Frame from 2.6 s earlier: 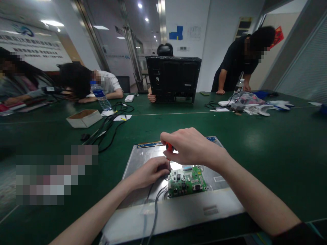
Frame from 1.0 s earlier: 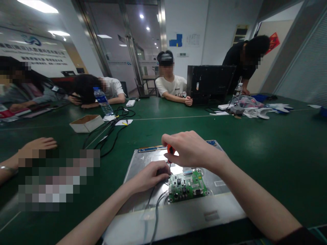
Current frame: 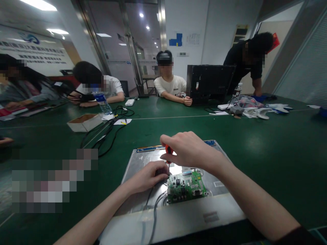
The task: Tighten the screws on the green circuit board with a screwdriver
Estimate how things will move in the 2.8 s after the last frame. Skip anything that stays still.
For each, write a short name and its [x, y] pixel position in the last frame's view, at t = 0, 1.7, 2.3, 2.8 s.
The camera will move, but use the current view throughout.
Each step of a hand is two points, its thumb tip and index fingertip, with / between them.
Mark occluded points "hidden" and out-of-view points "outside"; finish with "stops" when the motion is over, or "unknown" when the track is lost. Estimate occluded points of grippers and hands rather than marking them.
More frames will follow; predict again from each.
orange and black screwdriver: [169, 151] [166, 161] [169, 155] [169, 152]
right hand: [163, 157]/[165, 150] [165, 161]/[163, 159] [168, 157]/[166, 152] [169, 156]/[168, 152]

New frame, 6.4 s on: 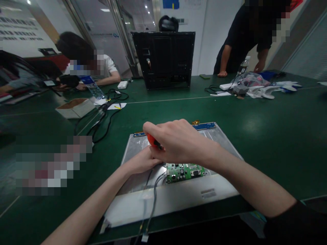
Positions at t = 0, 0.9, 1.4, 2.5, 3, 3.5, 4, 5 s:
orange and black screwdriver: [155, 143] [160, 140] [164, 142] [164, 140] [163, 139] [163, 137] [179, 130] [199, 132]
right hand: [153, 146]/[148, 137] [155, 145]/[158, 137] [159, 146]/[160, 139] [157, 141]/[160, 136] [160, 141]/[159, 136] [160, 140]/[161, 135] [172, 132]/[177, 126] [199, 133]/[203, 131]

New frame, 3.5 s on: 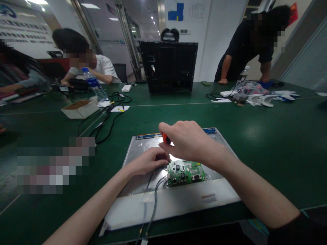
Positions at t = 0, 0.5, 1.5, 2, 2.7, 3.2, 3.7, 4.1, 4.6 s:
orange and black screwdriver: [166, 140] [182, 134] [201, 137] [198, 140] [193, 145] [194, 146] [193, 144] [182, 142] [184, 143]
left hand: [168, 164]/[168, 165] [168, 160]/[168, 161] [159, 160]/[161, 162] [166, 183]/[170, 188] [166, 185]/[172, 190] [166, 185]/[171, 191] [165, 186]/[170, 191] [166, 188]/[171, 194] [165, 186]/[170, 190]
right hand: [163, 143]/[164, 139] [176, 135]/[180, 130] [200, 138]/[204, 136] [198, 142]/[201, 137] [192, 148]/[195, 143] [194, 149]/[197, 143] [191, 147]/[195, 141] [179, 142]/[184, 139] [181, 145]/[186, 140]

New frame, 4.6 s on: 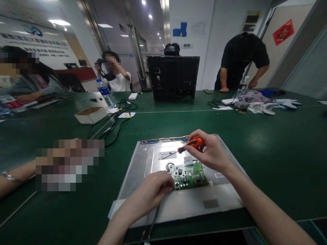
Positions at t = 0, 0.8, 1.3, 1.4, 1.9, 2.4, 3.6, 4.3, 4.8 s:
orange and black screwdriver: [186, 146] [187, 150] [187, 153] [186, 153] [189, 155] [184, 166] [175, 165] [175, 167] [176, 170]
right hand: [184, 148]/[188, 144] [185, 152]/[190, 147] [184, 153]/[189, 149] [183, 154]/[188, 150] [184, 157]/[191, 151] [177, 170]/[182, 166] [174, 173]/[167, 152] [171, 175]/[166, 156] [172, 176]/[167, 157]

